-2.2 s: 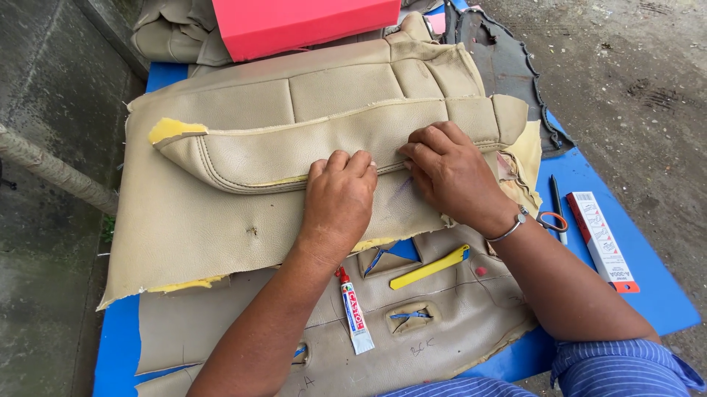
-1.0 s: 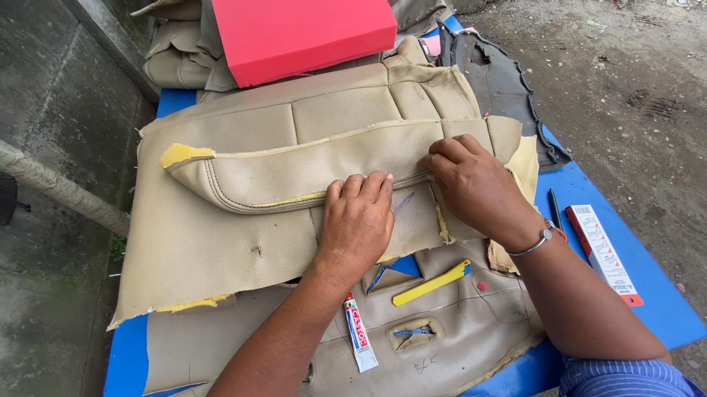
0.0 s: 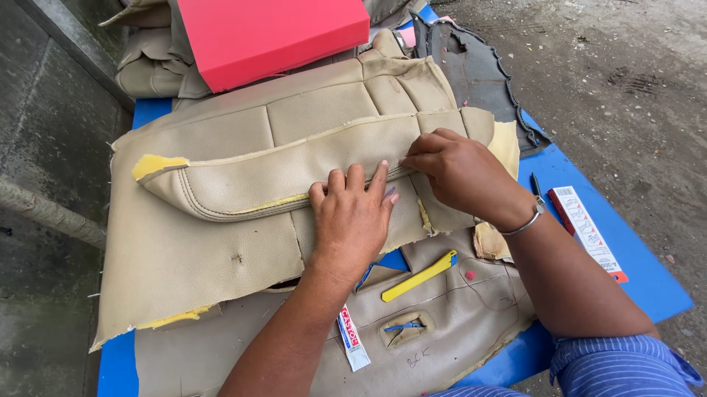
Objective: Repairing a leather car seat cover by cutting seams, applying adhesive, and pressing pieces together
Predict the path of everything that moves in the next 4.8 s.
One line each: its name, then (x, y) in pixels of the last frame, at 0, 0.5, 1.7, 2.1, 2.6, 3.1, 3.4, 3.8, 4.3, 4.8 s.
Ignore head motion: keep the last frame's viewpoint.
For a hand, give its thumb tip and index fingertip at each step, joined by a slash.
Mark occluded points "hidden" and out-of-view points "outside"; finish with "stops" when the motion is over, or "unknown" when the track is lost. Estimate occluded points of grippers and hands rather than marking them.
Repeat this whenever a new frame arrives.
curved beige leather strip: (315, 163) (319, 164) (326, 148) (332, 149) (326, 159) (320, 160) stops
yellow utility knife: (420, 277) (420, 277) (420, 277) (420, 277) (420, 277) (411, 286) (421, 171) (368, 182) (368, 180) (392, 175)
left hand: (394, 199)/(382, 167) (398, 203)/(383, 171) (350, 177)/(350, 167) (353, 186)/(351, 184) (327, 193)/(324, 199) (326, 202)/(328, 196) stops
right hand: (425, 165)/(413, 170) (427, 170)/(422, 175) (371, 165)/(366, 165) (369, 193)/(369, 192) (384, 186)/(372, 183) (421, 290)/(419, 281) (395, 178)/(410, 166) (342, 187)/(341, 183) (342, 178)/(336, 166) (370, 167)/(375, 169)

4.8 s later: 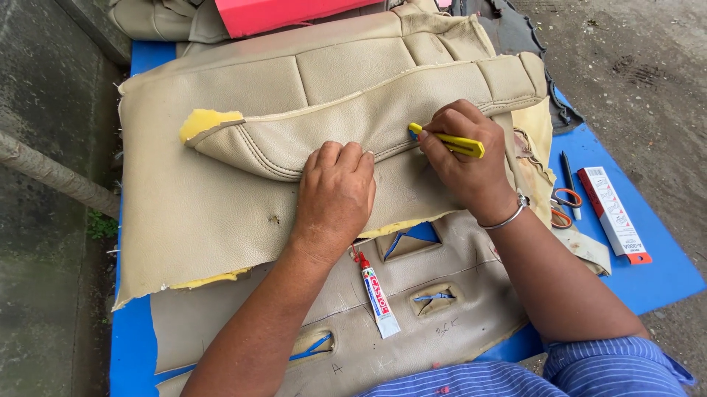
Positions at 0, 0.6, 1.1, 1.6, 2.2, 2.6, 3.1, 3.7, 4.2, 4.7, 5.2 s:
yellow utility knife: (447, 140) (449, 131) (474, 127) (485, 128) (492, 125) (475, 138) (509, 111) (508, 106) (502, 111) (500, 116) (451, 148)
left hand: (368, 170)/(368, 162) (414, 155)/(401, 117) (404, 166)/(401, 130) (402, 171)/(411, 135) (402, 169)/(409, 137) (403, 169)/(411, 135) (409, 169)/(411, 134) (464, 149)/(456, 108) (442, 140)/(438, 101) (407, 140)/(408, 131) (411, 156)/(413, 147)
right hand: (423, 130)/(428, 132) (425, 129)/(429, 128) (449, 121)/(453, 123) (463, 117)/(466, 118) (474, 114)/(479, 118) (455, 125)/(462, 130) (487, 106)/(489, 109) (488, 100)/(492, 106) (485, 104)/(490, 106) (471, 105)/(475, 111) (431, 137)/(437, 140)

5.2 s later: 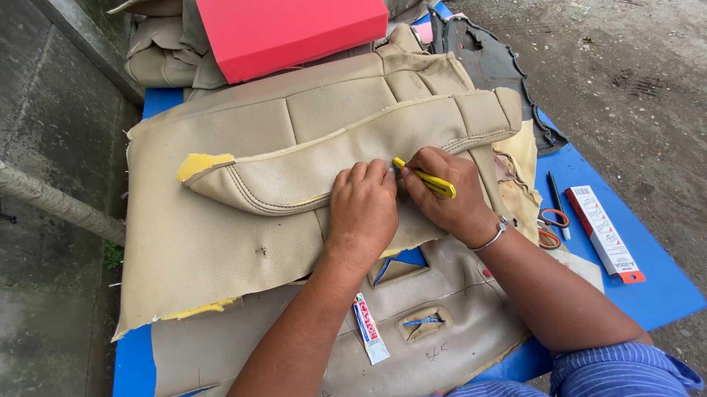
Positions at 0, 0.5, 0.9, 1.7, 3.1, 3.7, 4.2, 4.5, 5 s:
yellow utility knife: (425, 179) (460, 155) (455, 151) (441, 156) (410, 163) (369, 195) (322, 210) (353, 192) (361, 189)
left hand: (390, 187)/(393, 178) (356, 183)/(361, 174) (360, 191)/(358, 194) (322, 195)/(326, 188) (306, 206)/(304, 204) (292, 214)/(299, 208) stops
right hand: (406, 169)/(412, 171) (439, 149)/(444, 152) (433, 149)/(440, 151) (423, 153)/(427, 156) (387, 159)/(393, 161) (349, 191)/(354, 192) (305, 206)/(312, 206) (336, 183)/(343, 187) (342, 184)/(350, 186)

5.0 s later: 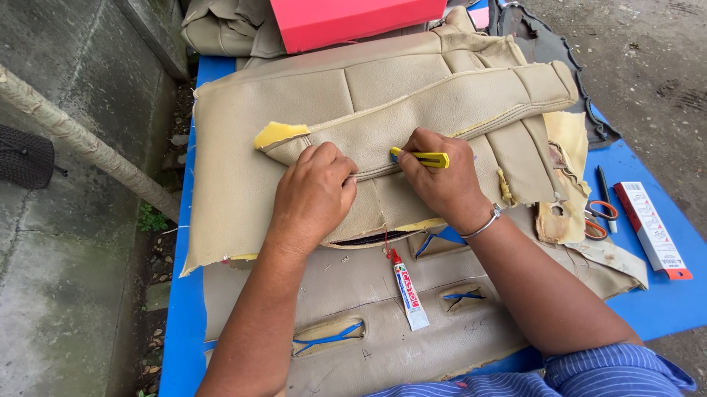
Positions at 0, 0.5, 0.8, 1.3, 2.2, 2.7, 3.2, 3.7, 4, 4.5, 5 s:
curved beige leather strip: (411, 119) (408, 120) (408, 120) (411, 115) (415, 118) (413, 124) (420, 125) (426, 127) stops
yellow utility knife: (421, 158) (421, 155) (453, 137) (464, 129) (500, 133) (455, 326) (604, 210) (645, 222) stops
white and red glue tube: (409, 291) (409, 291) (409, 291) (409, 291) (409, 291) (405, 290) (481, 270) (570, 246) (631, 230) (631, 230) (642, 224)
left hand: (352, 180)/(352, 173) (372, 172)/(368, 171) (371, 173)/(368, 168) (405, 166)/(402, 160) (406, 165)/(404, 160) (406, 180)/(401, 149) (407, 181)/(412, 156) (401, 271)/(404, 271) (570, 232)/(577, 235) (480, 279)/(486, 246) (424, 309)/(442, 271)
right hand: (401, 152)/(408, 155) (402, 151)/(410, 154) (432, 137)/(437, 144) (436, 138)/(440, 139) (460, 133)/(463, 136) (418, 312)/(400, 309) (614, 222)/(637, 223) (547, 264)/(547, 237) (620, 258)/(614, 232) (527, 273)/(519, 257) (585, 258)/(571, 240)

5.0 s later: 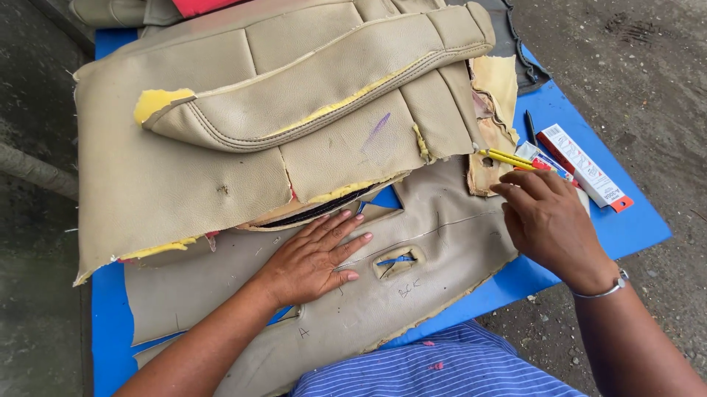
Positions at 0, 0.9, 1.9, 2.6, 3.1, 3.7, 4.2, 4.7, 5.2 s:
white and red glue tube: (547, 164) (566, 179) stops
beige leather panel with cutouts: (337, 272) (331, 274) (302, 265) (307, 262) (307, 262) (307, 262) (301, 246) (307, 245) (307, 243)
stained yellowish leather scrap: (492, 127) (492, 127) (492, 127) (495, 116) (496, 111) (507, 125) (507, 125) (502, 106) (484, 123)
left hand: (356, 276)/(370, 236) (90, 172)/(92, 163) (25, 158)/(38, 154) (323, 216)/(316, 192) (320, 215)/(316, 190) (324, 191)/(335, 172) (347, 274)/(374, 249) (322, 291)/(362, 263) (324, 277)/(359, 250)
right hand: (507, 204)/(493, 188) (443, 240)/(437, 223) (418, 217)/(392, 194) (504, 175)/(491, 173) (494, 175)/(491, 168) (431, 274)/(421, 270) (430, 239)/(414, 232) (490, 165)/(482, 157) (489, 253)/(480, 189)

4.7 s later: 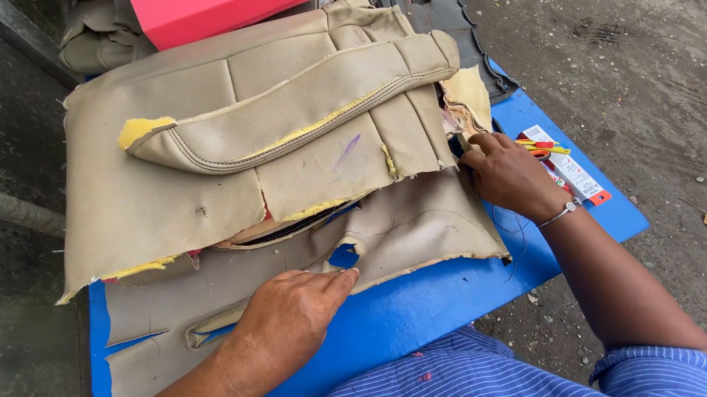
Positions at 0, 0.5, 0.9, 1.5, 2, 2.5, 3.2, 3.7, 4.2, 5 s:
curved beige leather strip: (293, 110) (293, 110) (293, 110) (293, 110) (293, 110) (293, 110) (303, 123) (347, 270) (355, 279) (339, 264)
beige leather panel with cutouts: (300, 262) (299, 260) (303, 284) (274, 215) (303, 261) (306, 336) stops
stained yellowish leather scrap: (470, 116) (431, 137) stops
left hand: (317, 306)/(353, 275) (317, 292)/(349, 263) (280, 361)/(293, 312) (173, 215)/(171, 213) (204, 262)/(222, 268) (300, 224)/(310, 201) (301, 233)/(299, 224) (295, 277)/(296, 267) (301, 219)/(309, 216) (313, 224)/(304, 220)
right hand: (469, 171)/(462, 164) (475, 254)/(457, 194) (455, 333)/(417, 272) (428, 142)/(416, 140) (444, 217)/(438, 218) (413, 174)/(394, 173) (335, 109)/(324, 74) (380, 240)/(387, 224) (382, 256)/(368, 259) (362, 223)/(340, 232)

